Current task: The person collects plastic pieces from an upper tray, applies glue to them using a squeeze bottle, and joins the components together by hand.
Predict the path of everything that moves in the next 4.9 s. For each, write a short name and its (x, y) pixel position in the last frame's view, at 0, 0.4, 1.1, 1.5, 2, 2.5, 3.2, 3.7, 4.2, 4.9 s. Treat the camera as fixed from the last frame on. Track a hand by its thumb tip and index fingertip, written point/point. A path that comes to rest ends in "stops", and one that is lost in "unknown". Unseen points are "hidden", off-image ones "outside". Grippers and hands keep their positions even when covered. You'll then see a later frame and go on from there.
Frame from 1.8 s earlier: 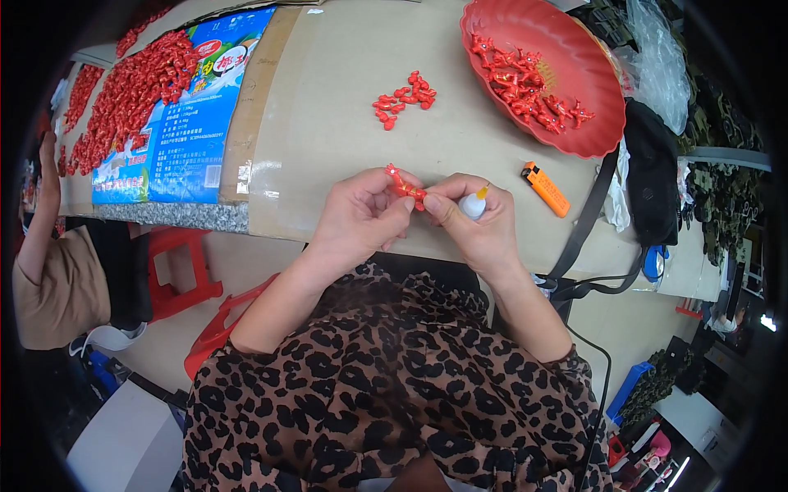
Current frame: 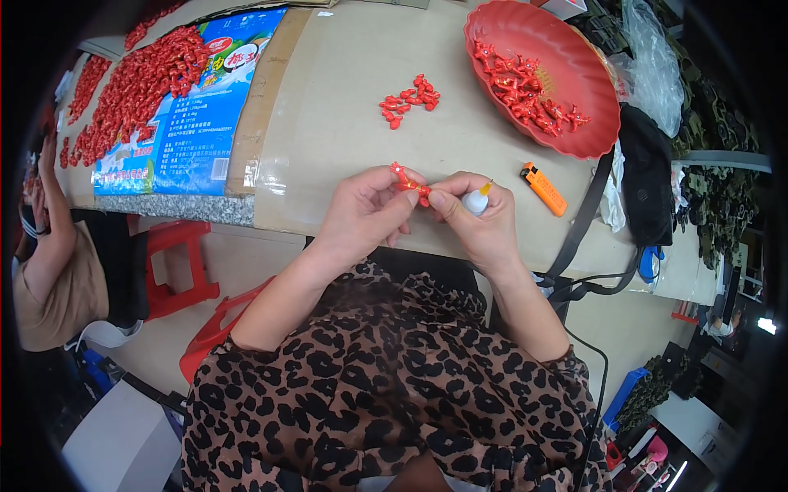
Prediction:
white glue bottle with yellow nozzle: (475, 202) (476, 208) (475, 212) (474, 214) (477, 208) (475, 196) (471, 188) (473, 188) (473, 184) (469, 172)
left hand: (415, 196)/(425, 188) (417, 200)/(425, 193) (413, 197)/(427, 190) (414, 199)/(425, 191) (417, 198)/(431, 176) (418, 200)/(430, 186) (417, 201)/(430, 190) (418, 196)/(431, 189) (416, 181)/(429, 186) (419, 178)/(423, 188)

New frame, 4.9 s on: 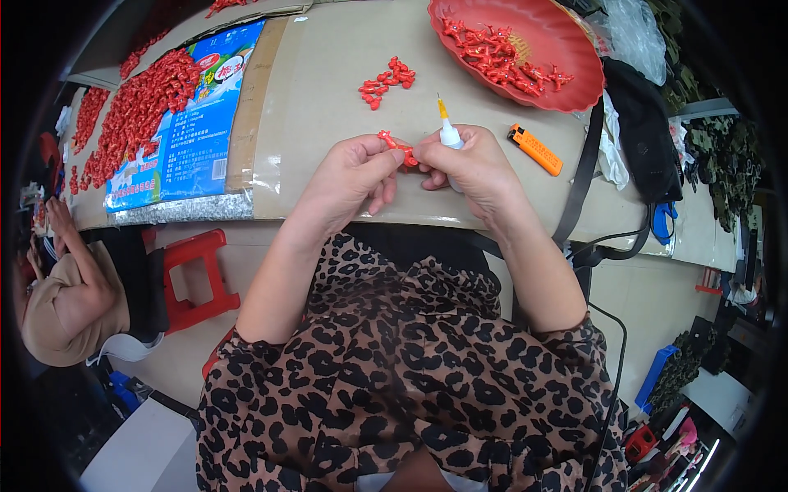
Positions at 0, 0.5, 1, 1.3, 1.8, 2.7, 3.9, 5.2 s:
white glue bottle with yellow nozzle: (451, 140) (457, 144) (463, 147) (466, 155) (471, 154) (470, 155) (452, 150) (450, 146)
red plastic toy figure: (399, 149) (398, 153) (404, 149) (413, 143) (422, 137) (417, 142) (401, 162) (402, 156)
left hand: (402, 153)/(409, 163) (403, 157)/(410, 166) (400, 138)/(412, 153) (406, 130)/(417, 140) (425, 127)/(431, 136) (416, 137)/(429, 138) (399, 169)/(412, 154) (397, 163)/(410, 152)

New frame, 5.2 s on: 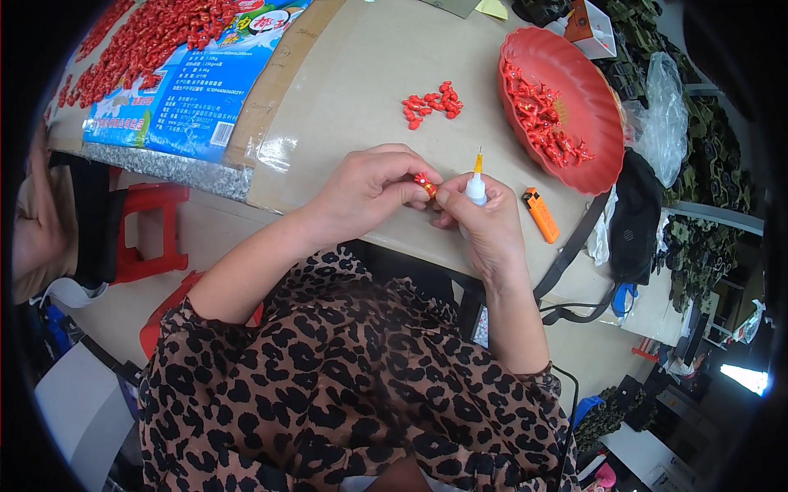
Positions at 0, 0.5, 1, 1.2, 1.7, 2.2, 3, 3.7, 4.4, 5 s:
white glue bottle with yellow nozzle: (475, 192) (475, 190) (474, 189) (482, 191) (477, 190) (477, 186) (477, 187) (476, 201) (482, 208) (482, 222)
red plastic toy figure: (426, 184) (427, 179) (427, 175) (430, 173) (426, 173) (426, 167) (428, 167) (435, 170) (440, 162) hidden
left hand: (419, 190)/(436, 184) (423, 188)/(436, 179) (426, 185)/(437, 174) (429, 183)/(439, 173) (426, 182)/(436, 174) (429, 177)/(437, 172) (429, 172)/(438, 164) (432, 163)/(451, 170) (440, 155)/(454, 162) (537, 111)/(530, 106)
right hand: (441, 194)/(441, 195) (442, 189)/(441, 193) (445, 187)/(441, 190) (450, 187)/(445, 190) (445, 187)/(442, 189) (445, 182)/(441, 186) (445, 184)/(442, 186) (438, 195)/(440, 192) (447, 194)/(448, 194) (450, 209)/(452, 209)

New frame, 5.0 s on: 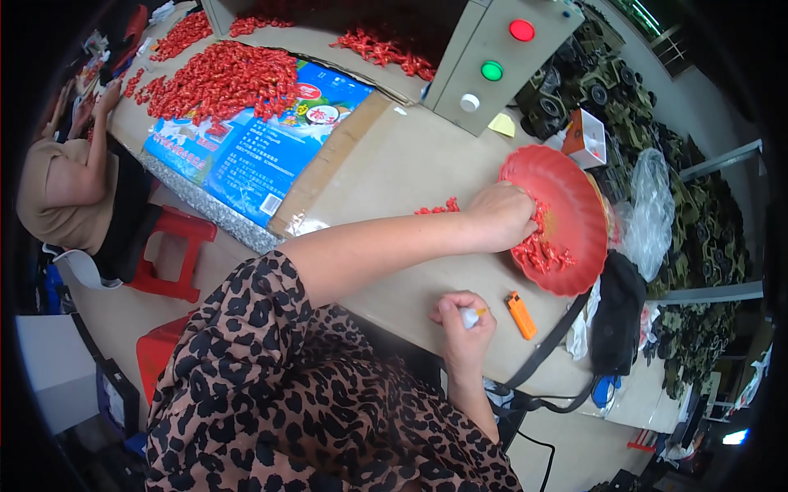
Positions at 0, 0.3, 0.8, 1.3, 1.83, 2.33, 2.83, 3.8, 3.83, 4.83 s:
white glue bottle with yellow nozzle: (469, 317) (469, 321) (468, 325) (472, 304) (474, 287) (481, 288) (502, 286) (485, 304) (485, 304) hidden
red plastic toy body piece: hidden hidden hidden (402, 191) (428, 278) (435, 283) (430, 267) (419, 271) stops
left hand: (527, 222)/(523, 217) (408, 91)/(406, 88) (389, 63)/(368, 67) (414, 202)/(409, 201) (435, 293)/(431, 277) (432, 296)/(443, 275) (432, 279)/(432, 257) (430, 284)/(426, 265) stops
right hand: (443, 304)/(445, 305) (445, 308)/(446, 309) (442, 312)/(445, 312) (477, 299)/(475, 287) (477, 287)/(471, 260) (498, 284)/(485, 259) (511, 292)/(509, 277) (485, 307)/(494, 295) (486, 307)/(494, 295) unknown

